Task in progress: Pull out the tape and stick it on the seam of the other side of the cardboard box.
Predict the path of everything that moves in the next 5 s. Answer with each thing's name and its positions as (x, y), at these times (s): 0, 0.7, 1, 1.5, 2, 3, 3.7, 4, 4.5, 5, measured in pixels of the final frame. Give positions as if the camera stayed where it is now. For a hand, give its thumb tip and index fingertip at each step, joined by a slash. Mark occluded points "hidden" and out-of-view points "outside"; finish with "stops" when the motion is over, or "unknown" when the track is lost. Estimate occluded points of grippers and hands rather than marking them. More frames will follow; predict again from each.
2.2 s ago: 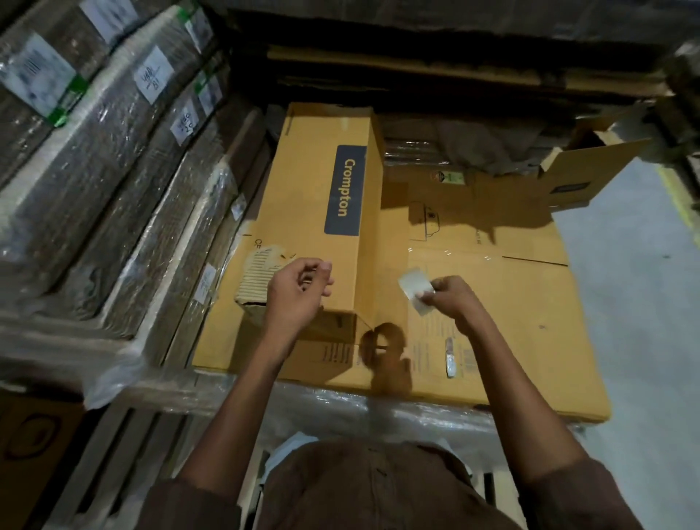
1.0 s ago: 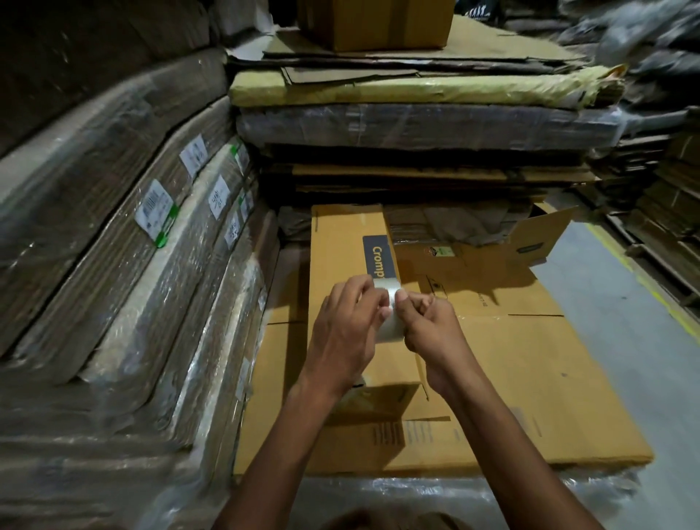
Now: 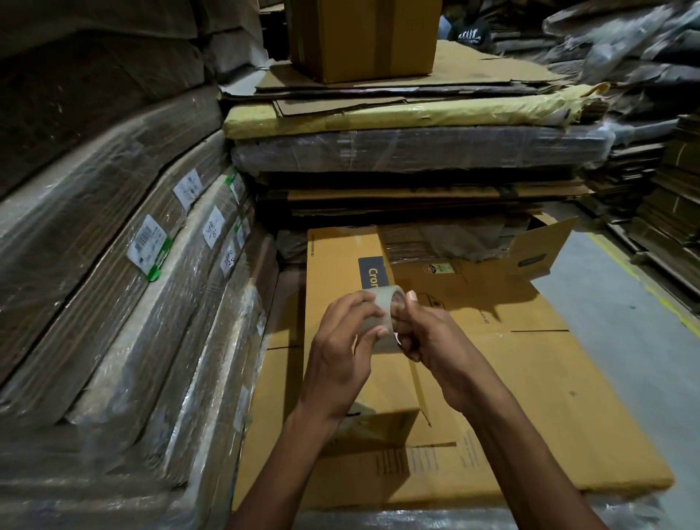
roll of clear tape: (384, 319) (382, 320) (393, 331) (401, 322) (401, 330) (392, 321) (417, 328) (417, 330) (414, 319) (408, 307)
left hand: (377, 327)/(378, 308) (375, 314)/(380, 310) (381, 318)/(381, 310) (393, 325)/(388, 312) (390, 315)/(387, 301) (411, 351)/(389, 333) (425, 345)/(400, 325) (424, 346)/(400, 326) (423, 329)/(397, 317) (418, 318)/(391, 305)
right hand: (405, 289)/(381, 324) (382, 331)/(369, 317) (396, 341)/(398, 335) (407, 334)/(412, 341) (413, 337)/(393, 310) (414, 342)/(386, 309) (433, 337)/(414, 312) (433, 344)/(415, 315) (430, 331)/(414, 301) (424, 319)/(408, 292)

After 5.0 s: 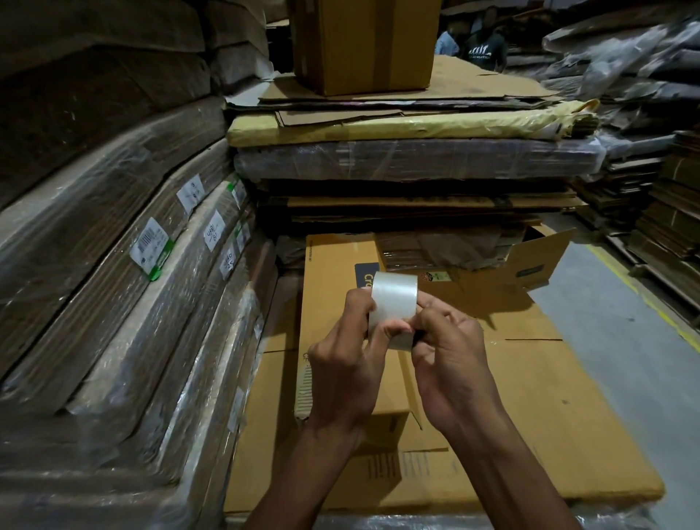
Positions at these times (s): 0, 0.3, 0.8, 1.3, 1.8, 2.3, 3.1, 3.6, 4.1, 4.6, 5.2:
roll of clear tape: (394, 307) (393, 320) (396, 348) (400, 360) (409, 359) (411, 363) (407, 365) (394, 361) (378, 372) (377, 368) (374, 367)
left hand: (402, 317)/(377, 305) (370, 305)/(368, 299) (390, 342)/(396, 307) (390, 339)/(392, 366) (390, 345)/(408, 347) (390, 350)/(411, 348) (384, 355)/(410, 354) (391, 342)/(402, 339) (384, 367)/(374, 303) (383, 360)/(368, 301) (380, 360)/(363, 302)
right hand: (408, 319)/(394, 293) (408, 313)/(395, 296) (424, 284)/(388, 322) (450, 297)/(394, 351) (472, 288)/(405, 343) (471, 288)/(406, 345) (466, 286)/(401, 346) (387, 332)/(396, 342) (387, 347)/(379, 355) (388, 343)/(376, 346) (386, 342)/(371, 348)

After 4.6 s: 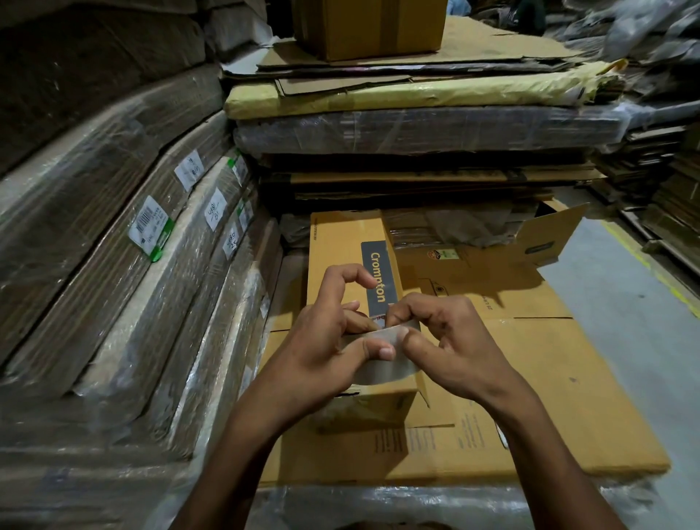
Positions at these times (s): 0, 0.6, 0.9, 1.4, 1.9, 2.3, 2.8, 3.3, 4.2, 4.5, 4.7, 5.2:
roll of clear tape: (386, 353) (383, 352) (377, 347) (377, 348) (380, 350) (385, 348) (408, 360) (416, 372) (376, 314) (375, 325) (377, 332) (391, 361)
left hand: (392, 344)/(377, 283) (390, 344)/(371, 284) (386, 327)/(371, 292) (376, 332)/(385, 314) (375, 324)/(384, 313) (378, 323)/(391, 312) (374, 329)/(394, 320) (389, 331)/(388, 325) (348, 287)/(343, 301) (346, 289)/(339, 299) (340, 291)/(339, 294) (347, 315)/(348, 325)
right hand: (397, 326)/(385, 330) (396, 326)/(380, 332) (386, 320)/(374, 325) (379, 344)/(363, 325) (385, 340)/(370, 322) (387, 337)/(375, 323) (416, 320)/(397, 330) (401, 321)/(405, 340) (384, 343)/(387, 343) (374, 347)/(394, 352) (362, 341)/(389, 360) (375, 352)/(410, 374)

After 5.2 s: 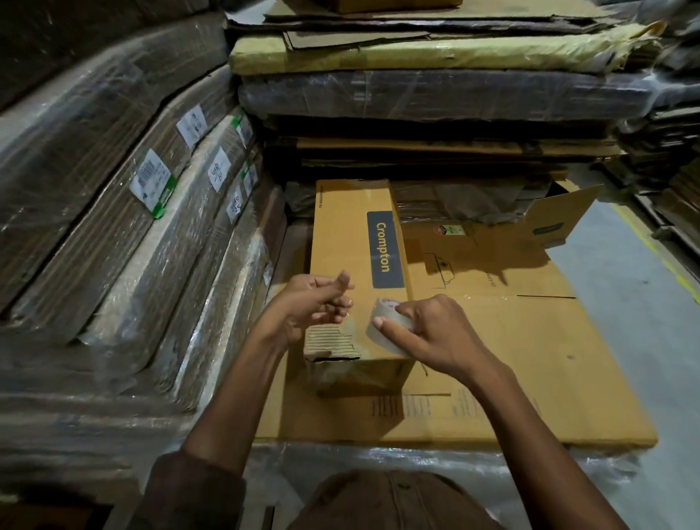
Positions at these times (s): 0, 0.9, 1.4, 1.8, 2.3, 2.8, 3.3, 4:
roll of clear tape: (394, 326) (393, 347) (395, 355) (391, 359) (434, 369) (513, 442) (491, 491) (489, 495)
left hand: (351, 278)/(352, 290) (317, 315)/(313, 322) (307, 346)/(305, 355) (306, 349)/(305, 363) (345, 322)/(345, 328) (503, 362)/(492, 356) (479, 419)/(466, 408) (445, 427)/(438, 419)
right hand: (379, 315)/(412, 338) (374, 334)/(399, 342) (357, 348)/(374, 338) (358, 353)/(376, 342) (408, 348)/(422, 360) (507, 418)/(513, 449) (486, 460)/(494, 482) (503, 479)/(496, 490)

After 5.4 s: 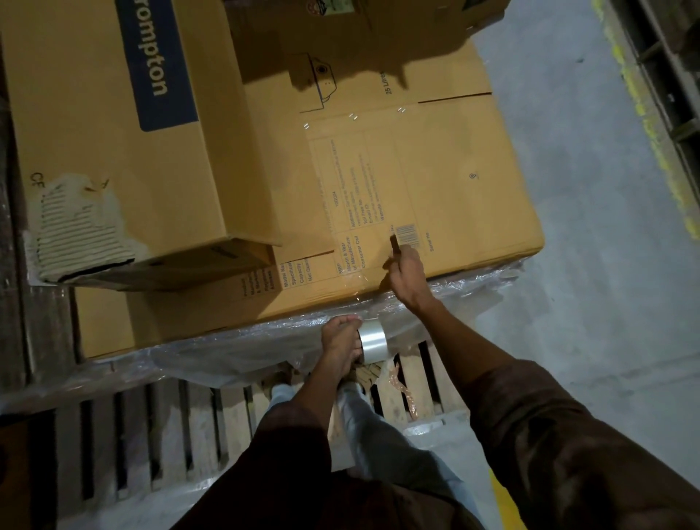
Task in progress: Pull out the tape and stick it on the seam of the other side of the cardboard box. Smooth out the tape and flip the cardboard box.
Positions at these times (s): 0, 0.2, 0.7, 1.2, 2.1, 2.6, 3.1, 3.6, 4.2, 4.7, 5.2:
roll of clear tape: (372, 341) (372, 341) (371, 342) (368, 343) (368, 343) (370, 348) (363, 361) (348, 354) (339, 206) (351, 218) (323, 237)
small metal cutter blade: (395, 247) (395, 300) (384, 322) (376, 321) (404, 284) (384, 226) stops
strip of clear tape: hidden hidden hidden hidden (361, 300) (361, 298) (358, 303) (360, 299) (389, 295) (364, 292) (287, 231)
left hand: (361, 323)/(360, 322) (362, 325)/(360, 322) (356, 324)/(357, 321) (356, 317)/(356, 319) (360, 319)/(358, 321) (361, 321)/(361, 323) (363, 339)/(358, 323) (352, 330)/(340, 302) (358, 235)/(363, 219) (360, 185)/(371, 212) (269, 240)/(276, 237)
right hand: (393, 262)/(388, 261) (402, 297)/(393, 313) (399, 331)/(390, 321) (397, 327)/(385, 320) (419, 303)/(415, 291) (351, 309)/(364, 316) (361, 323)/(368, 323) (366, 322)/(368, 323) (389, 293)/(393, 298) (365, 279)/(380, 276) (301, 215)/(312, 214)

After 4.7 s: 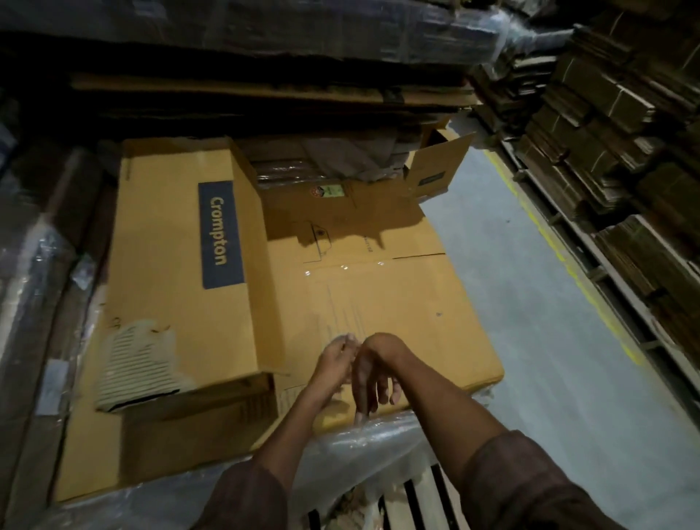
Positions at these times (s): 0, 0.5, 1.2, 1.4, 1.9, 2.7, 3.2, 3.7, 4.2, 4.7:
roll of clear tape: (348, 352) (325, 368) stops
strip of clear tape: (361, 420) (311, 371) (149, 400) (132, 410) (134, 414) (143, 409) (140, 401) (148, 395) (149, 397) (148, 389)
left hand: (358, 329)/(364, 348) (300, 378)/(302, 374) (116, 399)/(96, 396) (95, 404)/(78, 398) (101, 409)/(88, 396) (101, 411)/(93, 409) (104, 403)/(75, 388) (145, 398)/(107, 381) (125, 397)/(109, 383) (113, 388)/(72, 372)
right hand: (362, 408)/(373, 405) (324, 359)/(330, 357) (187, 400)/(189, 392) (173, 407)/(168, 392) (160, 418)/(180, 400) (165, 397)/(197, 382) (164, 392)/(208, 375) (162, 392)/(211, 382) (172, 397)/(198, 373) (171, 386)/(197, 378)

